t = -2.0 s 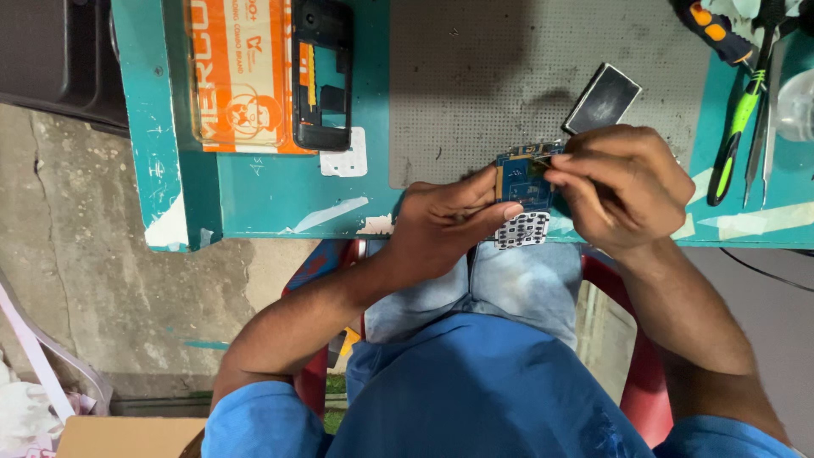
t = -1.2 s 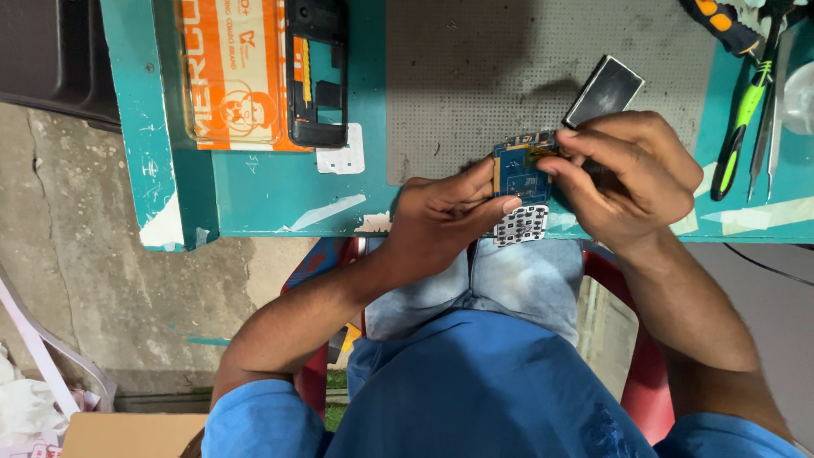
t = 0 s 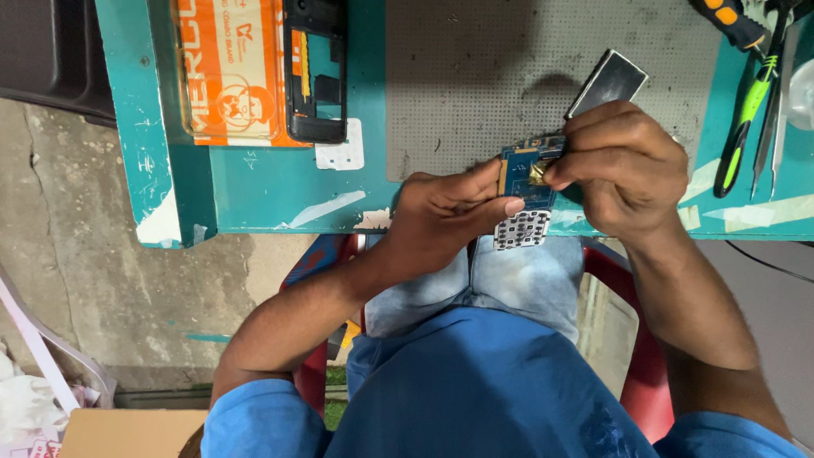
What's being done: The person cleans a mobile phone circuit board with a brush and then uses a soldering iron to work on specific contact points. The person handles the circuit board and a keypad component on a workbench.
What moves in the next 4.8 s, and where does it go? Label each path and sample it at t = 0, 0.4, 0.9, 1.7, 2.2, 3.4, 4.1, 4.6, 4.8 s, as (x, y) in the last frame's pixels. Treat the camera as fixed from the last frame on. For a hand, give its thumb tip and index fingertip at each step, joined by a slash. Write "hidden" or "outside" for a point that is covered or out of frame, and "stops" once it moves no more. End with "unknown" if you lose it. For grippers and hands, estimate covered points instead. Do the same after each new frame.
white keypad dome sheet: (521, 229) (522, 221) (524, 216) (518, 219) (516, 220) (516, 220) (505, 230) (496, 236) (491, 239)
small piece of yellow tape: (541, 172) (542, 167) (544, 163) (536, 156) (535, 158) (532, 155) (539, 172) (540, 182) (539, 186)
left hand: (513, 208)/(521, 158) (512, 206)/(516, 154) (513, 202)/(519, 168) (511, 196)/(510, 140) (508, 197)/(508, 144) (507, 192)/(509, 141) (503, 196)/(508, 139) (501, 200)/(518, 144) (499, 201)/(519, 144)
right hand: (564, 148)/(557, 168) (554, 156)/(566, 162) (528, 196)/(575, 148) (535, 158)/(549, 155) (534, 160)/(548, 162) (531, 169)/(543, 170) (569, 152)/(551, 164) (570, 162)/(559, 177) (570, 165)/(554, 179)

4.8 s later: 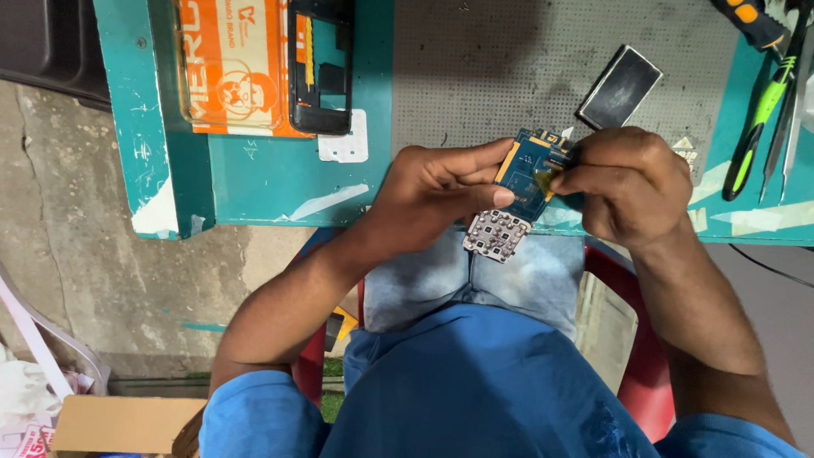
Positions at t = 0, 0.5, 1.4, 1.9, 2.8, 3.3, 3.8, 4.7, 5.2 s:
blue phone circuit board: (519, 193) (505, 173) (502, 166) (502, 166) (504, 167) stops
white keypad dome sheet: (496, 235) (483, 215) stops
small piece of yellow tape: (546, 182) (620, 175) (588, 194) (585, 192) (586, 194) (591, 196) (591, 198) (588, 199) (591, 194)
left hand: (505, 197)/(527, 139) (489, 175)/(503, 119) (488, 170)/(496, 106) (490, 173)/(498, 108) (488, 175)/(496, 111) stops
right hand: (578, 162)/(562, 175) (627, 146)/(625, 152) (598, 198)/(606, 185) (603, 202)/(593, 184) (611, 210)/(595, 186) (612, 200)/(603, 181) (595, 186)/(614, 168) (588, 200)/(600, 165) (598, 212)/(599, 170)

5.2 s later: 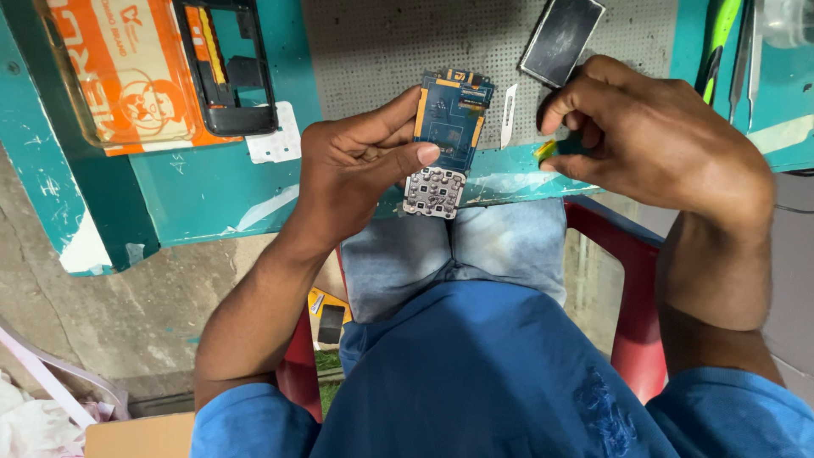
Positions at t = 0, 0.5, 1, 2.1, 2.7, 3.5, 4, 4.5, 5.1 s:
blue phone circuit board: (445, 145) (453, 136) (481, 157) (481, 149) (479, 146) (476, 147) (473, 144) (468, 137) (468, 137)
white keypad dome sheet: (434, 192) (442, 185) (470, 201) (467, 190) (465, 185) (467, 184) (458, 187) (450, 185) (450, 185)
left hand: (429, 156)/(426, 86) (439, 151)/(437, 79) (462, 172)/(473, 95) (467, 171)/(465, 102) (469, 162)/(457, 94) (462, 167)/(450, 104) (456, 161)/(450, 91) (451, 148)/(446, 79) (457, 148)/(448, 76)
right hand: (557, 169)/(550, 124) (533, 130)/(526, 92) (518, 137)/(524, 110) (527, 115)/(539, 103) (507, 129)/(526, 107) (498, 132)/(514, 114) (523, 109)/(531, 97) (515, 101)/(523, 87) (515, 101)/(520, 88)

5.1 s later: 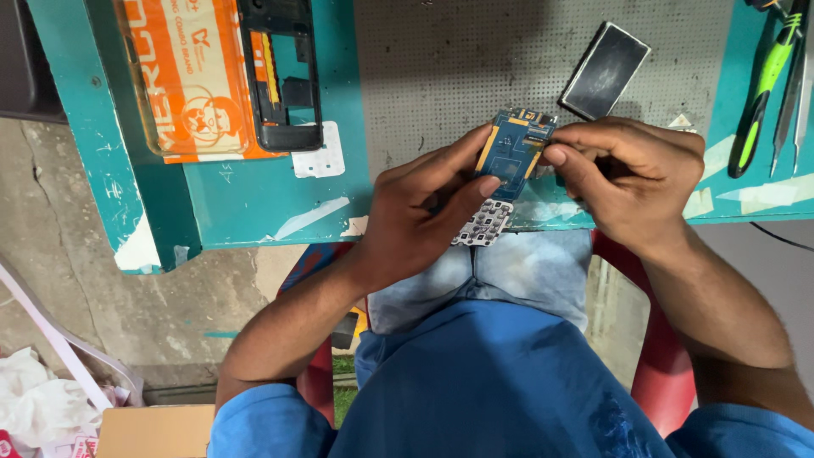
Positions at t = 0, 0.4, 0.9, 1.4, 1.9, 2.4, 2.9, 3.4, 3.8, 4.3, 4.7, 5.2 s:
blue phone circuit board: (504, 177) (501, 179) (505, 185) (501, 203) (495, 223) (497, 229) (492, 233) (512, 218) (532, 167) (535, 138) (544, 138) (559, 137)
white keypad dome sheet: (483, 223) (480, 224) (485, 225) (486, 241) (474, 270) (464, 297) (455, 307) (482, 273) (490, 193) (487, 154) (492, 156) (505, 154)
left hand: (492, 188)/(490, 121) (489, 185)/(489, 123) (495, 194)/(491, 135) (500, 202)/(495, 152) (491, 234)/(492, 183) (486, 253)/(487, 202) (480, 263)/(486, 214) (513, 219)/(523, 170) (499, 217)/(489, 128) (499, 196)/(464, 85) (505, 194)/(486, 117) (505, 190)/(506, 160)
right hand: (552, 146)/(557, 134) (548, 150)/(560, 129) (545, 159)/(559, 125) (547, 166)/(562, 140) (546, 184)/(550, 158) (553, 172)/(556, 149) (557, 181)/(562, 158) (578, 186)/(589, 151) (617, 157)/(621, 134) (620, 138)/(635, 116) (621, 147)/(649, 120) (638, 141)/(664, 119)

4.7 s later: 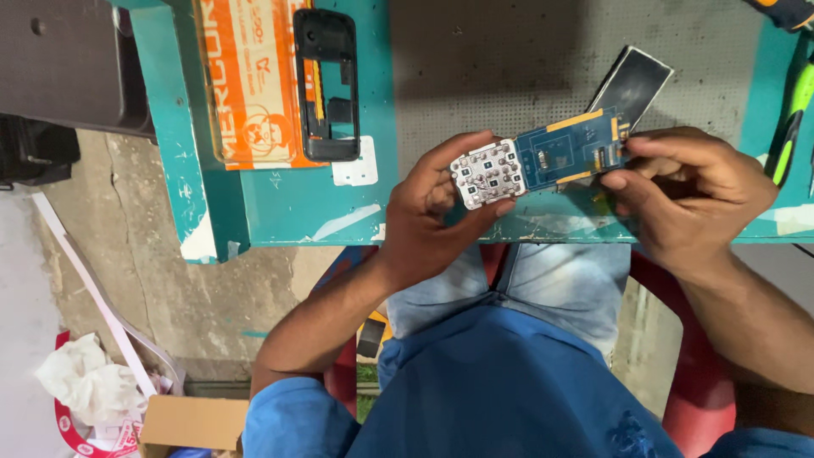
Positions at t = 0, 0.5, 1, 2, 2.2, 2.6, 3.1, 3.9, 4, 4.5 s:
blue phone circuit board: (539, 159) (552, 158) (553, 159) (605, 129) (608, 126) (607, 123) (558, 166) (524, 148) stops
white keypad dome sheet: (488, 174) (499, 172) (490, 169) (453, 141) (444, 136) (443, 142) (433, 139) stops
left hand: (502, 209)/(483, 140) (500, 205)/(500, 178) (461, 174)/(472, 167) (443, 153)/(448, 137) (452, 166)/(453, 152) (436, 156)/(445, 139) (517, 212)/(524, 164) (500, 197)/(502, 152) (498, 197)/(504, 154) (499, 205)/(506, 142)
right hand: (614, 168)/(639, 143) (630, 163)/(654, 142) (622, 156)/(641, 134) (692, 121)/(704, 116) (696, 118)/(704, 113) (696, 111)/(702, 112) (628, 135)/(629, 125) (542, 226)/(559, 175) (545, 226)/(565, 172) (548, 223)/(567, 188)

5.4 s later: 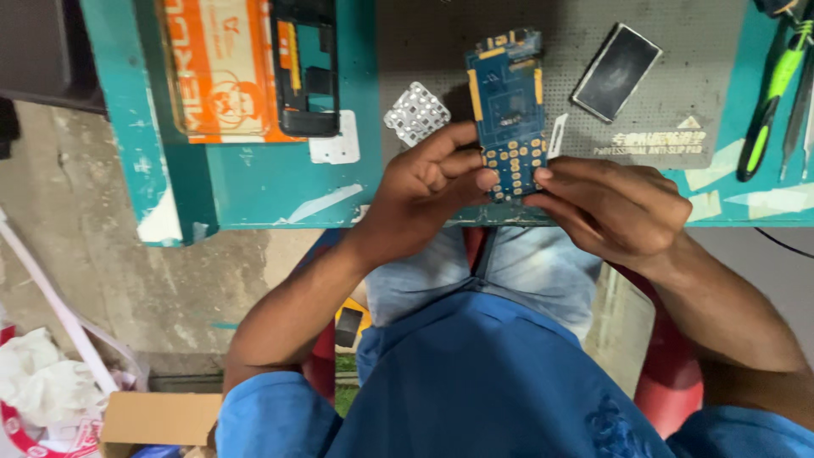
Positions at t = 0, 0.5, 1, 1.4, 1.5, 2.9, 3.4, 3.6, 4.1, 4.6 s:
blue phone circuit board: (510, 118) (506, 131) (534, 184) (545, 193) (546, 193) (542, 187) (543, 183) (508, 165) (521, 130) (524, 133)
left hand: (492, 179)/(506, 129) (484, 169)/(503, 141) (508, 205)/(520, 183) (521, 221)/(534, 190) (522, 222)/(538, 192) (546, 175)/(553, 135) (541, 171)/(539, 124) (502, 137)/(495, 98) (506, 107)/(501, 60) (513, 108)/(510, 60)
right hand: (532, 193)/(549, 171) (525, 204)/(539, 182) (582, 169)/(598, 122) (577, 169)/(583, 148) (581, 170)/(584, 152) (570, 165)/(577, 133) (578, 161)/(595, 120) (643, 169)/(671, 138) outside outside

